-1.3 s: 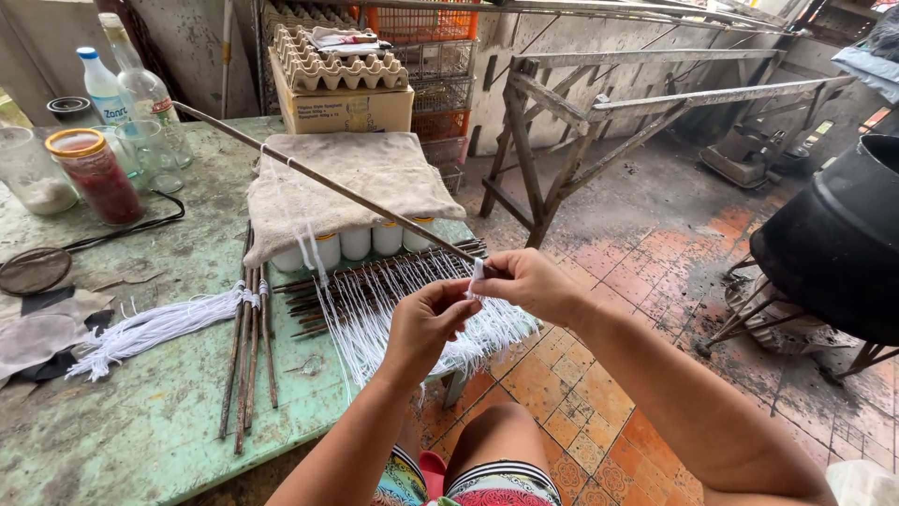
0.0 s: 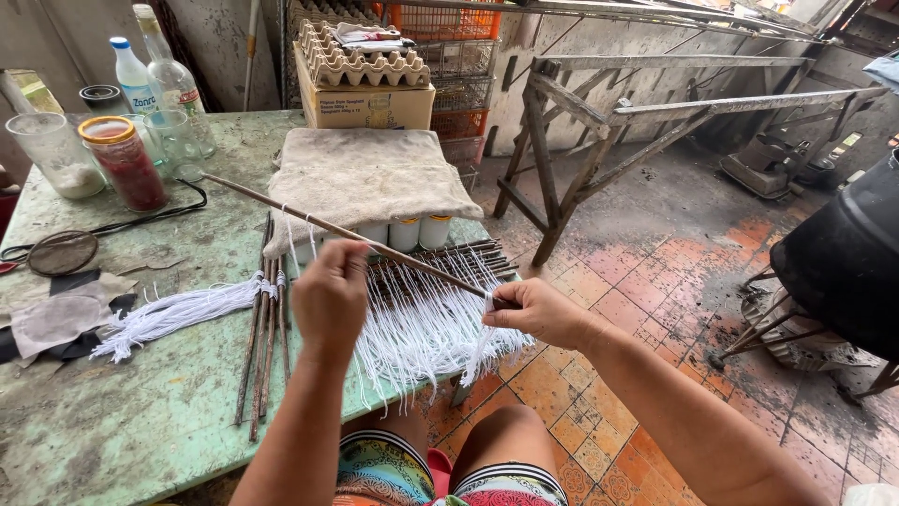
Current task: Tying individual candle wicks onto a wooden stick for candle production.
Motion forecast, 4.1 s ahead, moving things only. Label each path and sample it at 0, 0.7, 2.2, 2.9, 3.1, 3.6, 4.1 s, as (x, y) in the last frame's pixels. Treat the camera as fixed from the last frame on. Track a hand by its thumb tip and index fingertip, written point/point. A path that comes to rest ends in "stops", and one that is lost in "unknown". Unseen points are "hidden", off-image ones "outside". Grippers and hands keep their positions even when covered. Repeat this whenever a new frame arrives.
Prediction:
long wooden stick: (348, 235) (368, 195) (371, 180) (354, 207) (363, 207) (379, 164) (352, 177)
small bunch of white wicks: (482, 337) (491, 325) (488, 318) (488, 315) (494, 318) (497, 301) (475, 314)
single white wick: (362, 256) (356, 234) stops
single white wick: hidden hidden hidden (420, 269) (385, 266) (377, 243) (377, 243)
left hand: (365, 247)/(365, 256) (404, 368)/(400, 374) (410, 368)/(415, 366) (392, 247)/(403, 253) (344, 227)/(350, 232) (404, 380)/(405, 377) (487, 302)/(481, 290)
right hand: (480, 318)/(486, 321) (496, 297)/(501, 302) (501, 290)/(512, 302) (484, 308)/(496, 313) (490, 310)/(503, 316) (516, 285)/(514, 280) (482, 290)/(487, 286)

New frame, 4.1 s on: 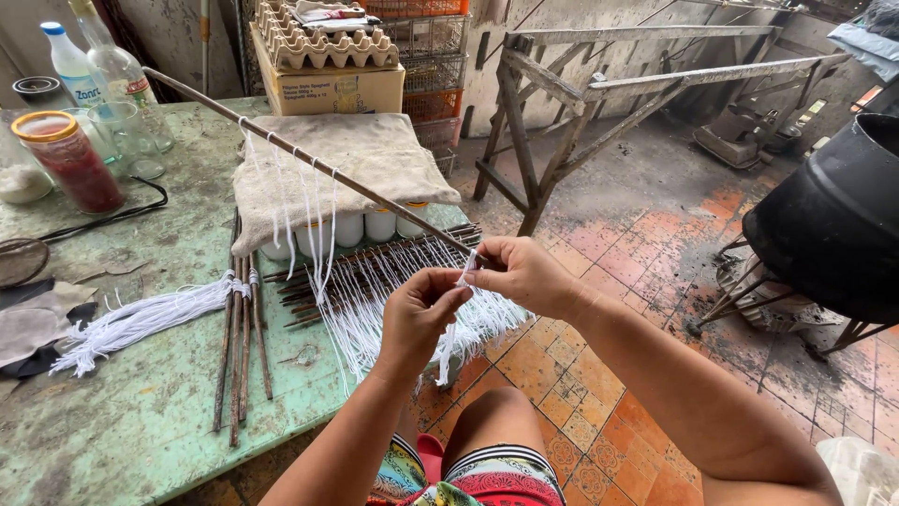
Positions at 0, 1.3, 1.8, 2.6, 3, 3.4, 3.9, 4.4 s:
long wooden stick: (320, 166) (318, 196) (315, 185) (331, 214) (333, 172) (325, 182) (336, 204) (347, 176)
small bunch of white wicks: (458, 302) (467, 304) (459, 304) (472, 315) (478, 306) (479, 303) (483, 310) (485, 298)
single white wick: hidden (451, 276) (457, 289) (368, 245) (373, 252) (382, 240) stops
left hand: (470, 290)/(463, 277) (432, 274)/(436, 273) (449, 294)/(462, 290) (347, 245)/(373, 251) (365, 293)/(384, 292) (432, 315)/(436, 296) (379, 243)/(393, 248) (433, 412)/(414, 426)
right hand: (464, 278)/(469, 273) (465, 298)/(469, 295) (464, 286)/(464, 289) (463, 299)/(473, 306) (483, 282)/(488, 293) (479, 288)/(485, 295) (476, 295)/(485, 303) (504, 277)/(500, 264)

